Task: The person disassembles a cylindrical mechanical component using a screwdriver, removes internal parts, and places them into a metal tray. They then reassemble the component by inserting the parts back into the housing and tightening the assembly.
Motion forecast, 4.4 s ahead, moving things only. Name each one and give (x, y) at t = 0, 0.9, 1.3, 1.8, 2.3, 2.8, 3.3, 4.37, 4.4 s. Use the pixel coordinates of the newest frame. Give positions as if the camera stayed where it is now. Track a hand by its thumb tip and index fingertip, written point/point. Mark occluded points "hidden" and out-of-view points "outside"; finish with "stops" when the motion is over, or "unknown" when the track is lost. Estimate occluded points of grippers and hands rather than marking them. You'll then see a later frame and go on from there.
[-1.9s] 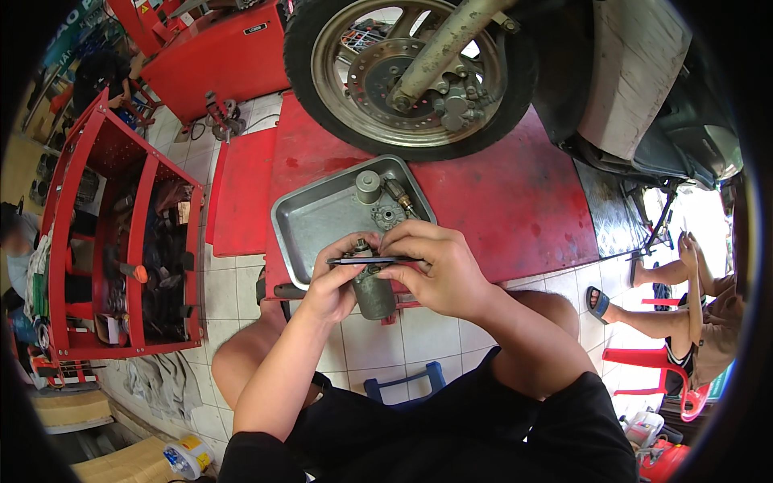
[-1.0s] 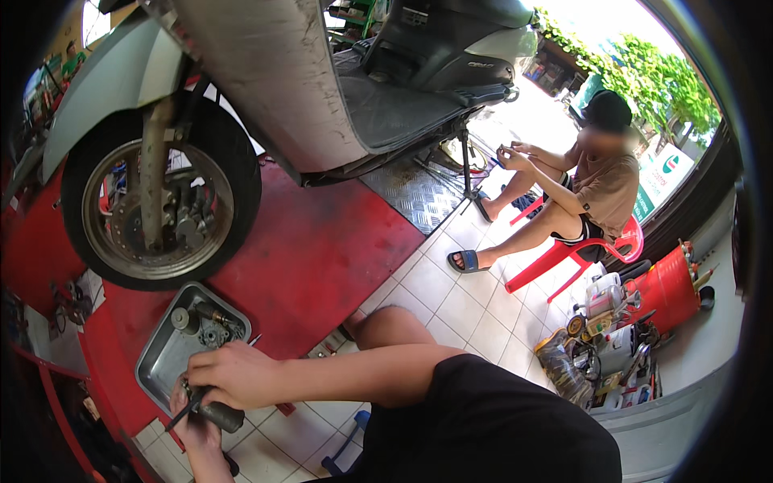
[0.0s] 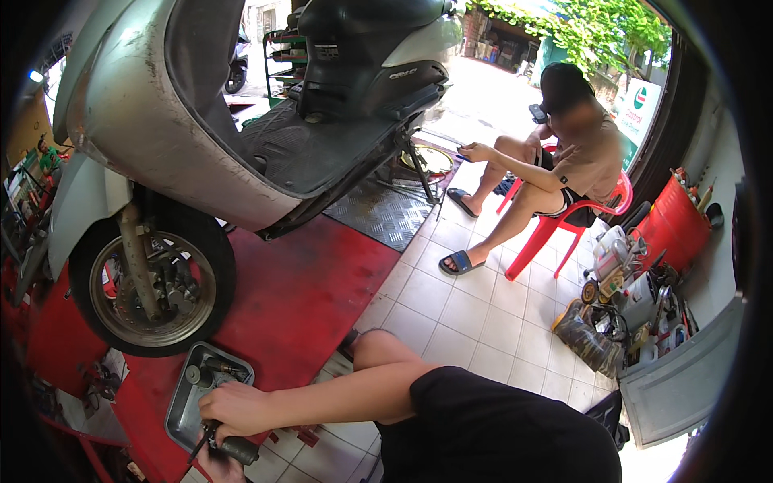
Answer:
long thin black screwdriver: (208, 433) (234, 432) (244, 432) (243, 431) (241, 430) (246, 428) (216, 352) (217, 366) (215, 362)
left hand: (194, 433)/(206, 416) (211, 428)/(222, 413) (212, 430)/(224, 413) (215, 430)/(226, 415) (217, 433)/(228, 415) (215, 430)/(226, 415) (210, 428)/(224, 411) (203, 426)/(217, 414) (202, 427)/(216, 414)
right hand: (228, 443)/(219, 423) (234, 432)/(218, 422) (237, 432)/(224, 426) (239, 433)/(225, 424) (239, 436)/(223, 422) (241, 434)/(227, 422) (214, 368)/(208, 336) (210, 376)/(191, 364) (209, 377)/(191, 362)

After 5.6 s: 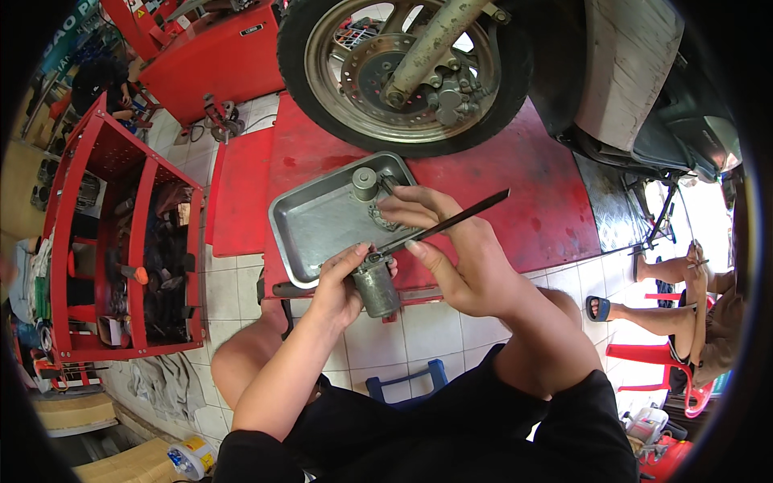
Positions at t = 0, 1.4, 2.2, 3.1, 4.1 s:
grey cylindrical starter motor: (374, 285) (374, 293) (247, 236) (324, 265) (353, 281)
long thin black screwdriver: (441, 226) (432, 229) (327, 251) (413, 216) (369, 243)
left hand: (360, 243)/(376, 247) (361, 250)/(380, 254) (196, 216)/(235, 205) (288, 221)/(323, 220) (337, 236)/(361, 234)
right hand: (410, 238)/(406, 203) (405, 251)/(410, 242) (333, 263)/(329, 253) (410, 239)/(405, 236) (366, 264)/(370, 246)

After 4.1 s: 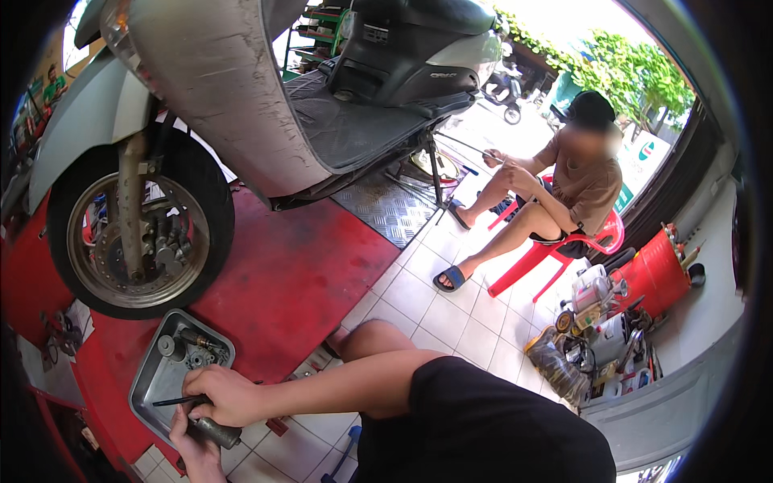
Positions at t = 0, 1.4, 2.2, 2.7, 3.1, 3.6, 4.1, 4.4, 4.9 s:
grey cylindrical starter motor: (211, 429) (221, 433) (226, 439) stops
long thin black screwdriver: (191, 398) (193, 406) (205, 411) (208, 414) (214, 414) (220, 417) (224, 424) stops
left hand: (174, 403)/(190, 391) (184, 411)/(198, 399) (193, 415)/(204, 405) (190, 415)/(202, 405) (184, 413)/(204, 401) (189, 414)/(196, 403) (186, 416)/(203, 401) (185, 418)/(203, 403) (188, 416)/(201, 407)
right hand: (201, 415)/(194, 400) (212, 421)/(206, 407) (211, 435)/(198, 411) (207, 430)/(196, 414) (212, 426)/(201, 417) stops

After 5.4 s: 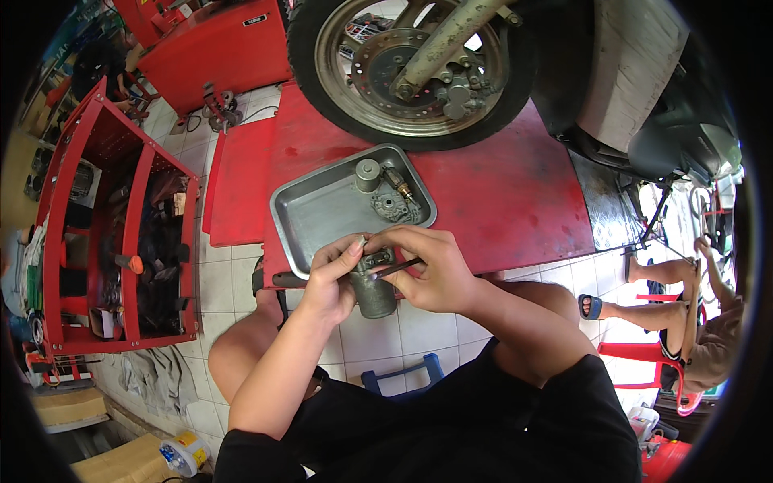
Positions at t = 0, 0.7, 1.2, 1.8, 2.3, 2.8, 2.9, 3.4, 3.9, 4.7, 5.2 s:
grey cylindrical starter motor: (373, 285) (368, 286) (365, 284) (370, 279) (374, 280) (379, 289) (377, 291) (379, 288) (379, 292) (379, 305) (381, 309)
long thin black screwdriver: (403, 266) (371, 255) (371, 256) (376, 246) (383, 240) (404, 265) (407, 265) (409, 264) (407, 264) (440, 309) (440, 311)
left hand: (355, 241)/(378, 238) (351, 243)/(365, 237) (346, 240)/(358, 237) (352, 239)/(361, 235) (351, 236)/(365, 232) (367, 243)/(384, 245) (363, 242)/(381, 245) (374, 246)/(386, 243) (375, 248)/(386, 243) (351, 273)/(396, 253) (356, 270)/(400, 256)
right hand: (379, 273)/(374, 253) (373, 276)/(373, 251) (368, 271)/(369, 252) (372, 268)/(372, 239) (377, 269)/(385, 240) (380, 278)/(380, 254) (381, 275)/(378, 251) (387, 274)/(387, 254) (381, 281)/(386, 259) (391, 316)/(402, 299) (388, 310)/(398, 298)

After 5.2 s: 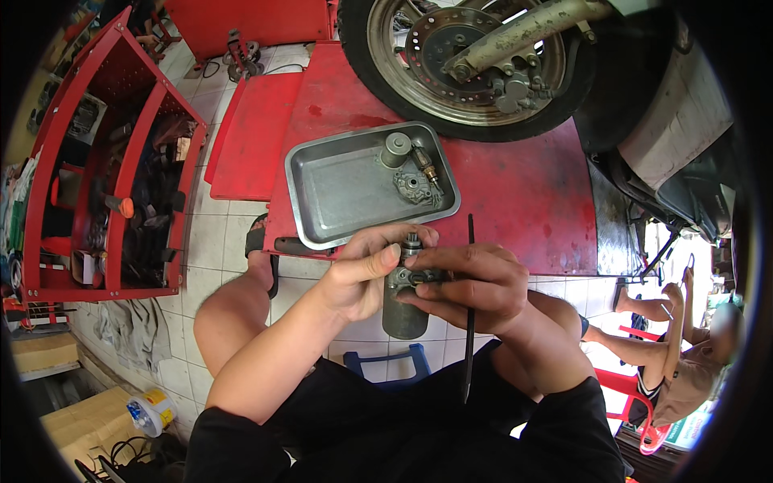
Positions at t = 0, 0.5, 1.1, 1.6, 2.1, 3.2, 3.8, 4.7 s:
grey cylindrical starter motor: (405, 297) (408, 299) (410, 303) (405, 282) (401, 275) (403, 277) (402, 277) (395, 272)
long thin black screwdriver: (470, 309) (472, 304) (472, 307) (485, 302) (462, 290) (462, 284) (457, 293) (452, 293)
left hand: (388, 250)/(429, 242) (386, 246)/(435, 243) (391, 257)/(438, 257) (416, 261)/(426, 238) (422, 257)/(419, 235) (422, 250)/(420, 235) (421, 251)/(422, 235) (416, 247)/(413, 232)
right hand: (412, 299)/(428, 289) (413, 296)/(428, 286) (420, 303)/(445, 297) (426, 296)/(440, 275) (424, 284)/(443, 267) (426, 277)/(434, 260) (422, 280)/(435, 262) (425, 269)/(424, 251)

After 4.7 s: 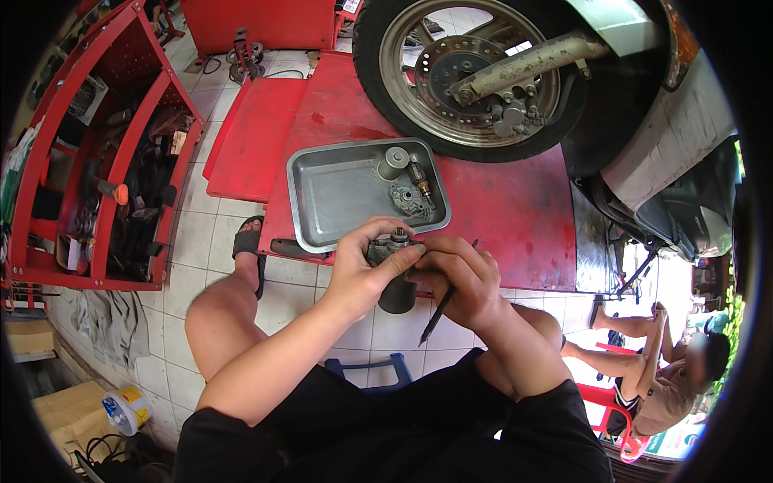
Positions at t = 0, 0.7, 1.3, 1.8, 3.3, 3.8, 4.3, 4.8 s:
long thin black screwdriver: (448, 296) (451, 291) (451, 290) (451, 286) (452, 288) (490, 203) (511, 235) (513, 234)
left hand: (416, 252)/(412, 239) (416, 251)/(414, 239) (419, 250)/(418, 239) (419, 253)/(419, 243) (416, 251)/(415, 239) (383, 225)/(398, 231) (381, 225)/(396, 239) (389, 228)/(403, 241)
right hand: (422, 274)/(424, 256) (417, 277)/(431, 261) (410, 281)/(429, 261) (412, 278)/(432, 261) (421, 279)/(428, 261) (477, 224)/(472, 209) (524, 232)/(527, 220) (524, 233)/(527, 221)

